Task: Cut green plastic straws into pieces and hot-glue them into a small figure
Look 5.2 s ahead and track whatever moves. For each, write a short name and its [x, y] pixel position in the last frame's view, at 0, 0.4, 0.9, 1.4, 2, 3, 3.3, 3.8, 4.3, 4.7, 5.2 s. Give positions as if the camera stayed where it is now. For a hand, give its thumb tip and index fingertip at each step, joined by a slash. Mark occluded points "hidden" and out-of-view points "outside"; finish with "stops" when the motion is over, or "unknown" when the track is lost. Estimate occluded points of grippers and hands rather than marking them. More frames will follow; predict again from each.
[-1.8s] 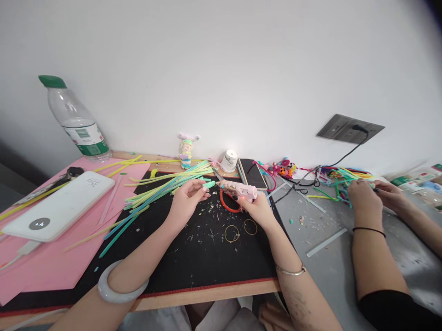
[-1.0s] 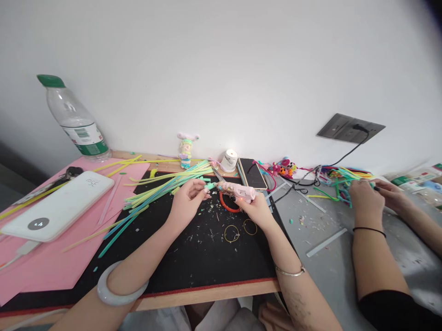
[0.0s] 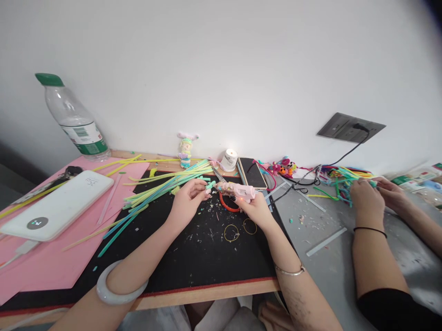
pink hot glue gun: [240, 190] [239, 191] [239, 192] [238, 192] [240, 191] [244, 189] [268, 184] [295, 203] [297, 209] stops
small green straw figure: [210, 186] [210, 187] [210, 188] [210, 189] [209, 187] [208, 185] [207, 183] [201, 179] [181, 168] [178, 168] [197, 176]
left hand: [210, 191]/[207, 186] [212, 192]/[207, 187] [211, 192]/[208, 188] [211, 192]/[208, 190] [211, 190]/[206, 189] [208, 188]/[204, 187] [206, 186]/[201, 185] [200, 181]/[195, 179] [180, 172]/[175, 171] [178, 171]/[173, 170] [196, 178]/[192, 177]
right hand: [235, 198]/[231, 190] [234, 199]/[229, 193] [234, 199]/[229, 194] [235, 200]/[229, 194] [236, 199]/[234, 197] [240, 195]/[239, 197] [263, 191]/[263, 190] [297, 212]/[298, 204] [247, 186]/[241, 184] [190, 191]/[188, 191] [220, 181]/[218, 179]

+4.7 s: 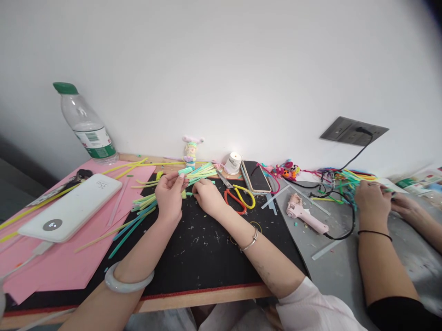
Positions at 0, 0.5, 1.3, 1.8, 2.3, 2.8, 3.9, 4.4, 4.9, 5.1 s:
small green straw figure: [185, 171] [203, 179] [216, 189] stops
left hand: [185, 174]/[180, 174] [202, 181]/[198, 180] [215, 191]/[210, 190] stops
right hand: [196, 194]/[194, 194] [226, 184]/[224, 182] [225, 184]/[225, 185] [226, 185]/[225, 187] [225, 186]/[224, 188] [226, 186]/[222, 185] [228, 182]/[225, 178] [221, 189]/[220, 186] stops

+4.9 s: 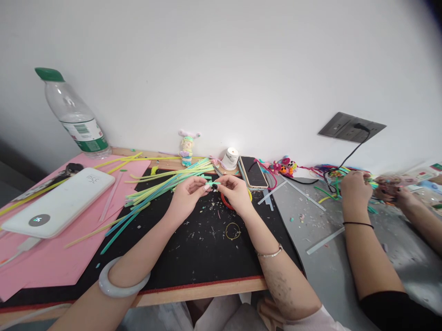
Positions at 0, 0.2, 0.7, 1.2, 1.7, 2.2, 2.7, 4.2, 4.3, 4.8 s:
pink hot glue gun: [392, 184] [392, 184] [392, 184] [392, 184] [392, 184] [392, 184] [392, 184] [392, 184] [392, 184] [298, 217]
right hand: [216, 185]/[216, 184] [216, 185]/[216, 184] [216, 186]/[216, 180] [215, 188]/[216, 184] [215, 188]/[215, 186] [216, 186]/[217, 187] [223, 177]/[219, 184] [232, 176]/[229, 186] [240, 180]/[237, 186] [319, 219]/[301, 202]

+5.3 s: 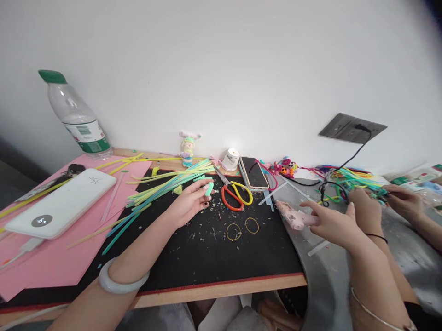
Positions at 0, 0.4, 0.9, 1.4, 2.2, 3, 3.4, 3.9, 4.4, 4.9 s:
pink hot glue gun: [294, 217] [287, 191] [256, 186] [243, 194] [243, 191] [241, 195] [240, 197] [243, 193] [243, 191] [276, 189]
right hand: [316, 223]/[300, 207] [287, 202]/[281, 191] [248, 195]/[241, 184] [236, 205]/[229, 192] [238, 200]/[233, 191] [235, 204]/[229, 193] [235, 207]/[228, 196] [237, 202]/[231, 192] [238, 200]/[233, 191] [278, 199]/[274, 193]

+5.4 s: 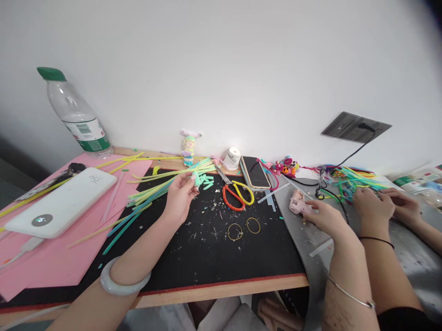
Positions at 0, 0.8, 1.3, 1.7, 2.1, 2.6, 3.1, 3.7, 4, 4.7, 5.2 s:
small green straw figure: [195, 178] [189, 176] [198, 180] [209, 184] [211, 184] stops
short green straw piece: hidden [203, 175] [215, 169] [217, 177] [216, 182] [215, 184] stops
left hand: [198, 177]/[194, 174] [192, 176]/[187, 173] [200, 178]/[196, 175] [209, 183]/[206, 178] [212, 185]/[207, 181] [212, 186]/[208, 182] [211, 185]/[206, 179] [212, 186]/[207, 180] stops
right hand: [305, 213]/[305, 205] [204, 176]/[204, 176] [217, 174]/[217, 167] [221, 179]/[222, 179] [220, 181]/[222, 181] [219, 183]/[223, 181] [221, 182]/[218, 181] [218, 185]/[213, 184] stops

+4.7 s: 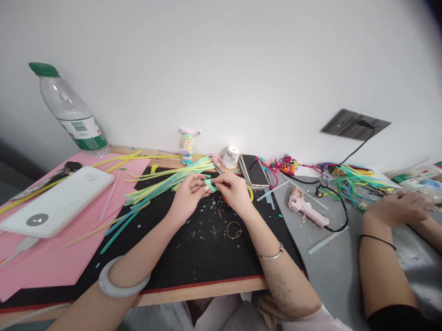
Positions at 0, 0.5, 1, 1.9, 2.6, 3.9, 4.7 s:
pink hot glue gun: [303, 205] [303, 205] [303, 205] [303, 205] [303, 205] [299, 201] [310, 188]
right hand: [217, 184]/[210, 183] [217, 185]/[211, 183] [217, 183]/[213, 179] [215, 185]/[210, 184] [217, 180]/[215, 180] [306, 209]/[309, 199] [300, 194]/[300, 187]

